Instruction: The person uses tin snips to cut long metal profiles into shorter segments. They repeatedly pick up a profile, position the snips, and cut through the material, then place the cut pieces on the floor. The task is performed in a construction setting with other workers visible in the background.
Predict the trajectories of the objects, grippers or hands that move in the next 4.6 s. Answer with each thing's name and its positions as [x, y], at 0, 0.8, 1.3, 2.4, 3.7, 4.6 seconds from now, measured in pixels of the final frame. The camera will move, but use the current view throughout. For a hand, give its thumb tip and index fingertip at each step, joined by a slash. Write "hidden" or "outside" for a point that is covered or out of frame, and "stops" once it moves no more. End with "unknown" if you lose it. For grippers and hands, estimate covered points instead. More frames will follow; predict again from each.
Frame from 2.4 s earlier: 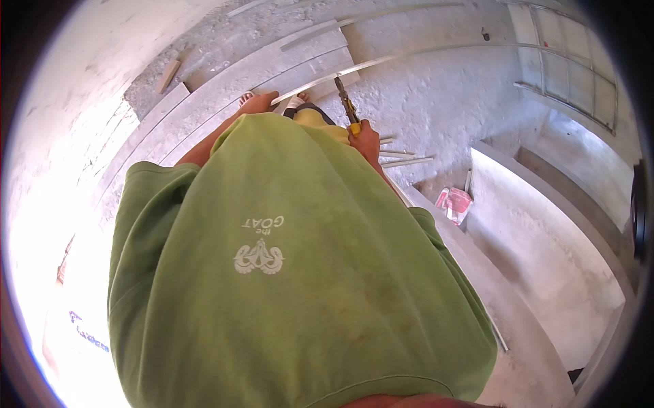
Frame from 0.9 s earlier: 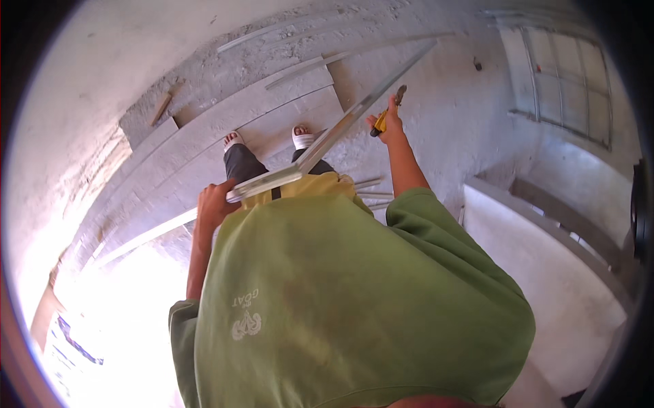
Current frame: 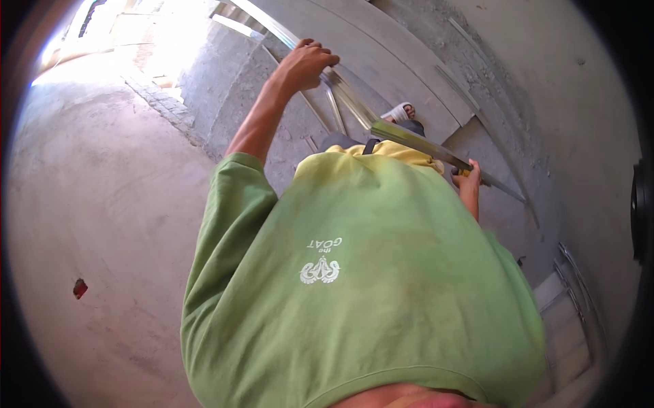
yellow-handled tin snips: [470, 176] [455, 156] [467, 153] hidden hidden [509, 236]
long bent metal profile: [374, 126] [308, 159] [351, 94] [489, 48] [520, 128] [452, 236]
left hand: [314, 73]/[332, 64] [249, 92]/[224, 81] [258, 30]/[234, 21] [462, 2]/outside [478, 69]/[480, 68] [454, 186]/[450, 190]
right hand: [472, 156]/[470, 160] [450, 137]/[449, 142] [473, 132]/[467, 134] [520, 158]/[523, 159] [562, 243]/[559, 242] [499, 238]/[509, 227]

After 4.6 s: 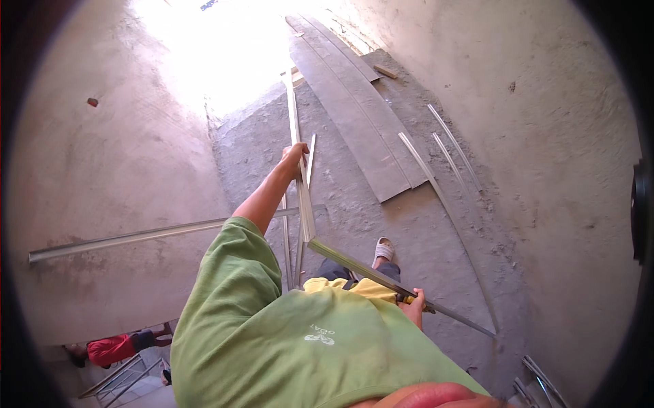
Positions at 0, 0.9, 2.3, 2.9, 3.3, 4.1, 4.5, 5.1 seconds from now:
yellow-handled tin snips: [414, 302] [340, 325] [270, 271] [281, 264] [287, 261] [273, 264] [273, 264] [265, 268]
long bent metal profile: [309, 233] [212, 327] [262, 274] [268, 257] [271, 256] [262, 262] [262, 261] [260, 251]
left hand: [308, 149]/[304, 152] [211, 279]/[204, 281] [259, 319]/[279, 328] [269, 317]/[289, 325] [270, 317]/[291, 325] [269, 316]/[286, 324] [271, 314]/[287, 329] [272, 312]/[288, 329]
right hand: [397, 301]/[415, 288] [322, 316]/[324, 319] [260, 289]/[279, 280] [270, 288]/[286, 278] [276, 286]/[291, 275] [267, 287]/[281, 274] stops

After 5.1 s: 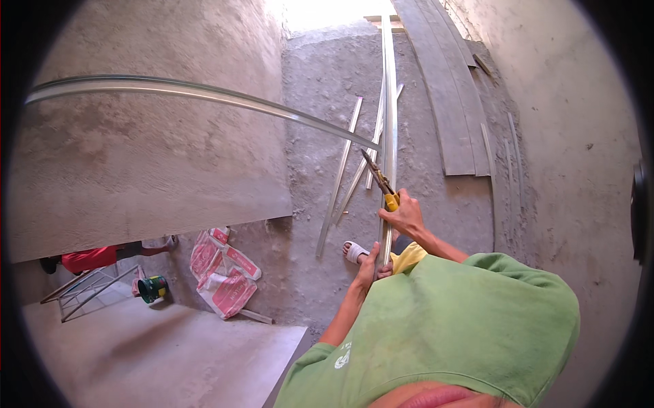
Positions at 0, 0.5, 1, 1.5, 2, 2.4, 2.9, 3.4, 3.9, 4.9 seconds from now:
yellow-handled tin snips: [385, 189] [408, 157] [399, 148] [397, 187] [398, 247] [402, 300] [467, 257] [441, 219] [453, 228] [489, 245]
long bent metal profile: [389, 168] [379, 172] [390, 154] [392, 179] [401, 185] [405, 231] [400, 249] [434, 253] [441, 255] [472, 212]
left hand: [373, 240]/[386, 264] [369, 248]/[373, 263] [379, 263]/[366, 269] [369, 314]/[361, 318] [401, 160]/[384, 164] [405, 198]/[401, 213] [397, 261]/[399, 277] [429, 353]/[432, 357] [412, 357]/[418, 361] [483, 220]/[478, 220]
right hand: [382, 210]/[398, 200] [393, 158]/[394, 168] [383, 149]/[382, 152] [379, 205]/[380, 207] [379, 267]/[381, 270] [386, 320]/[391, 315] [453, 267]/[451, 269] [437, 212]/[429, 223] [439, 238]/[438, 237] [485, 260]/[481, 256]

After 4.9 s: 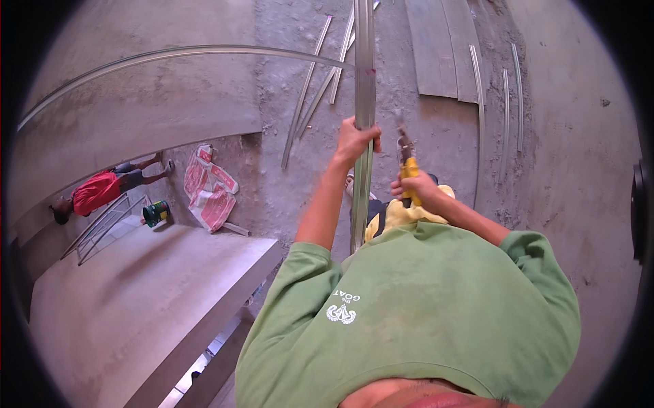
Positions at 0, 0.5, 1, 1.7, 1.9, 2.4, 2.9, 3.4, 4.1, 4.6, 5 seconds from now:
yellow-handled tin snips: [409, 165] [429, 99] [407, 78] [450, 98] [449, 111] [451, 102] [448, 101] [446, 101] [451, 97] [437, 97] [440, 93]
left hand: [381, 129]/[376, 128] [374, 168]/[369, 161] [374, 162]/[380, 152] [366, 140]/[371, 147] [370, 138]/[371, 145] [375, 140]/[374, 151] [378, 142]/[374, 154] [375, 138]/[376, 151] [355, 133]/[367, 147] [369, 140]/[373, 152] [375, 144]/[378, 153]
right hand: [398, 183]/[398, 177] [411, 124]/[408, 110] [370, 123]/[383, 96] [473, 123]/[464, 92] [477, 134]/[465, 104] [481, 123]/[471, 96] [478, 122]/[468, 96] [467, 119]/[471, 107] [475, 124]/[472, 100] [464, 118]/[460, 94] [468, 113]/[462, 89]

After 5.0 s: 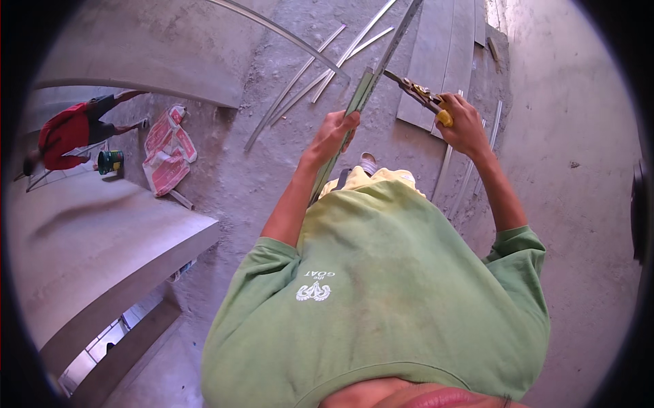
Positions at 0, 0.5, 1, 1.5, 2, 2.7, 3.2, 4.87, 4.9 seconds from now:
yellow-handled tin snips: [423, 97] [420, 96] [419, 97] [423, 97] [422, 94] [415, 93] [516, 42] [418, 74] [418, 74]
long bent metal profile: [359, 100] [360, 97] [359, 97] [360, 98] [360, 98] [355, 93] [358, 83] [366, 113] [366, 112]
left hand: [357, 114]/[354, 131] [358, 114]/[353, 131] [356, 113]/[353, 129] [358, 113]/[354, 130] [359, 116]/[350, 131] [348, 107]/[348, 127] [333, 102]/[341, 133] [347, 114]/[356, 128] [348, 114]/[355, 123]
right hand: [442, 118]/[443, 98] [439, 115]/[438, 94] [437, 117]/[436, 96] [439, 116]/[439, 95] [436, 111]/[439, 93] [434, 117]/[440, 104] [482, 58]/[492, 48] [402, 71]/[396, 76] [401, 71]/[396, 76]

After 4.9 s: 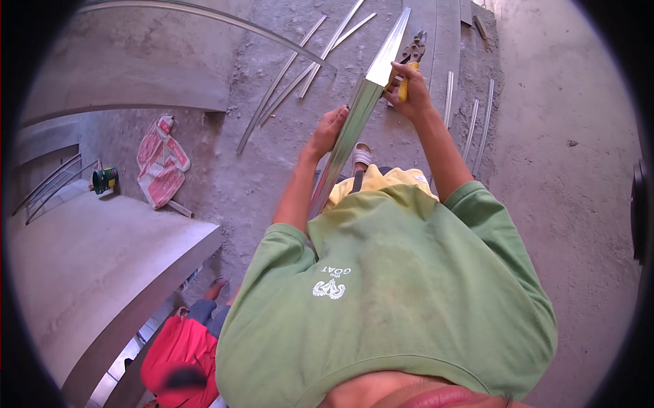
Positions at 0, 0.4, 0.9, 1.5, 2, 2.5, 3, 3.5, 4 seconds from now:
yellow-handled tin snips: [412, 63] [413, 63] [411, 52] [458, 127] [450, 122] [455, 122] [452, 120] stops
long bent metal profile: [362, 107] [363, 111] [373, 111] [384, 116] [392, 120] [397, 118] [398, 121] stops
left hand: [344, 111]/[352, 119] [351, 111]/[350, 97] [370, 106]/[367, 91] [371, 99]/[370, 92] [378, 104]/[372, 94] [384, 106]/[378, 97] stops
right hand: [395, 62]/[390, 67] [392, 64]/[390, 67] [397, 62]/[402, 69] [479, 167]/[468, 145] [479, 159]/[471, 140] [477, 157]/[477, 146] [470, 154]/[469, 142] [468, 154]/[473, 146] [461, 150]/[467, 142]

